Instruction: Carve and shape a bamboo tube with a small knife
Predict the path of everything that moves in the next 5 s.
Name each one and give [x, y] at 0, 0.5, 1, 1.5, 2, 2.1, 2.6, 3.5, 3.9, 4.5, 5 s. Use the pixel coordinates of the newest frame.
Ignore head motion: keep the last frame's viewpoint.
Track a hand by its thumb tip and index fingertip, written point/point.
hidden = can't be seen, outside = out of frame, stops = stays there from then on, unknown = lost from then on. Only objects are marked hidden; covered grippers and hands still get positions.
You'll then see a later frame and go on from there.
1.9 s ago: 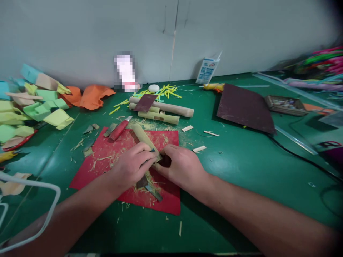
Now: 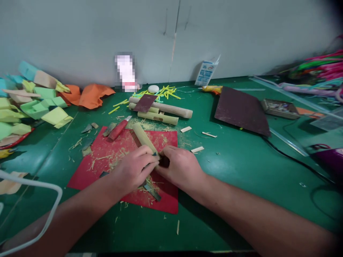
small dark knife blade: [150, 159] [149, 159] [146, 157] [144, 154] [143, 151] [150, 161] [147, 158] [141, 148] [137, 144] [143, 153] [145, 156]
left hand: [155, 158]/[158, 158] [154, 158]/[158, 158] [154, 157]/[157, 157] [153, 156]/[156, 157] [154, 156]/[156, 157] [155, 157]/[157, 158] [153, 153]/[155, 155] [149, 147]/[150, 150] [149, 148]/[152, 147] [149, 151]/[152, 147] [154, 155]/[156, 155]

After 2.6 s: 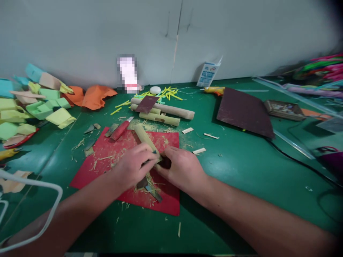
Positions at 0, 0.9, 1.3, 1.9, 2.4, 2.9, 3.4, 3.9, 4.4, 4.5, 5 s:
small dark knife blade: [148, 158] [142, 148] [139, 145] [145, 154] [147, 156] [152, 162] [152, 161] [152, 160] [152, 161] [147, 155] [149, 157]
left hand: [154, 153]/[157, 155] [151, 148]/[152, 150] [150, 149]/[154, 147] [150, 152]/[154, 148] [155, 156]/[158, 155] [158, 158]/[160, 159] stops

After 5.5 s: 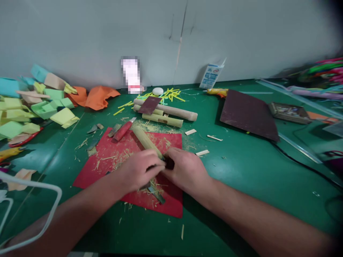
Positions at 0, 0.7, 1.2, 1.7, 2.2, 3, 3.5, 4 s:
pale green bamboo tube: [148, 143] [143, 131] [148, 135] [148, 149] [149, 144] stops
small dark knife blade: [154, 165] [132, 138] [132, 139] [133, 141] [140, 147] [147, 152] [146, 154] [149, 158]
left hand: [161, 161]/[161, 163] [140, 134]/[142, 134] [141, 137]/[143, 135] [141, 138]/[143, 137] [150, 148]/[152, 146] [157, 156]/[162, 155] [155, 155]/[159, 153] [157, 157]/[161, 155]
right hand: [165, 163]/[168, 164] [152, 169]/[148, 151] [160, 162]/[155, 156] [161, 158]/[166, 153] [162, 162]/[170, 162] stops

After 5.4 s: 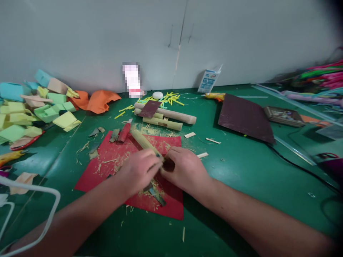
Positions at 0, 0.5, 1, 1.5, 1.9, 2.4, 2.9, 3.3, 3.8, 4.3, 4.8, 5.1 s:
small dark knife blade: [153, 163] [149, 157] [144, 151] [147, 155] [142, 152] [154, 163] [145, 152] [149, 156] [156, 165] [150, 159] [147, 152] [142, 148]
left hand: [160, 160]/[161, 162] [158, 158]/[159, 161] [157, 154]/[157, 157] [157, 156]/[158, 157] [155, 155]/[157, 155] [159, 161]/[163, 158] [158, 157]/[160, 157] [155, 157]/[159, 151] [161, 161]/[165, 160] [159, 161]/[162, 159] [157, 158]/[160, 156] [153, 153]/[156, 152]

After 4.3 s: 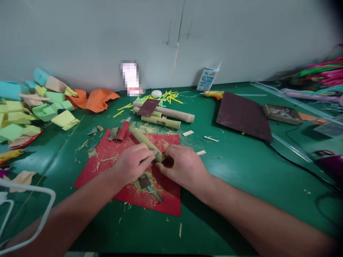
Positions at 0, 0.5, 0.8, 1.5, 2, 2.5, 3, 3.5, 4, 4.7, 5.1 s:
small dark knife blade: [147, 158] [144, 150] [140, 147] [136, 142] [152, 163] [133, 140] [146, 162] [134, 143] [148, 161] [126, 130] [127, 132]
left hand: [157, 159]/[160, 158] [155, 156]/[158, 155] [151, 151]/[154, 151] [149, 148]/[152, 148] [153, 155]/[156, 154] [146, 145]/[147, 146] [149, 151]/[150, 151] [148, 149]/[148, 150] [150, 149]/[152, 149] [131, 128]/[134, 135] [133, 130]/[136, 135]

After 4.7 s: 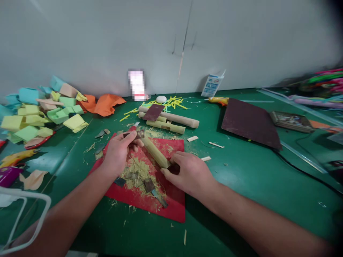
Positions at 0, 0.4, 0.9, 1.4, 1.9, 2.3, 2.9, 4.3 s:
small dark knife blade: [132, 134] [133, 136] [140, 144] [146, 149] [137, 137] [135, 142] [134, 139] [145, 144]
left hand: [137, 132]/[139, 139] [138, 134]/[141, 139] [144, 144]/[146, 141] [150, 148]/[155, 144] [142, 137]/[141, 142] [138, 137]/[135, 141] [140, 138]/[138, 136] [150, 148]/[154, 148]

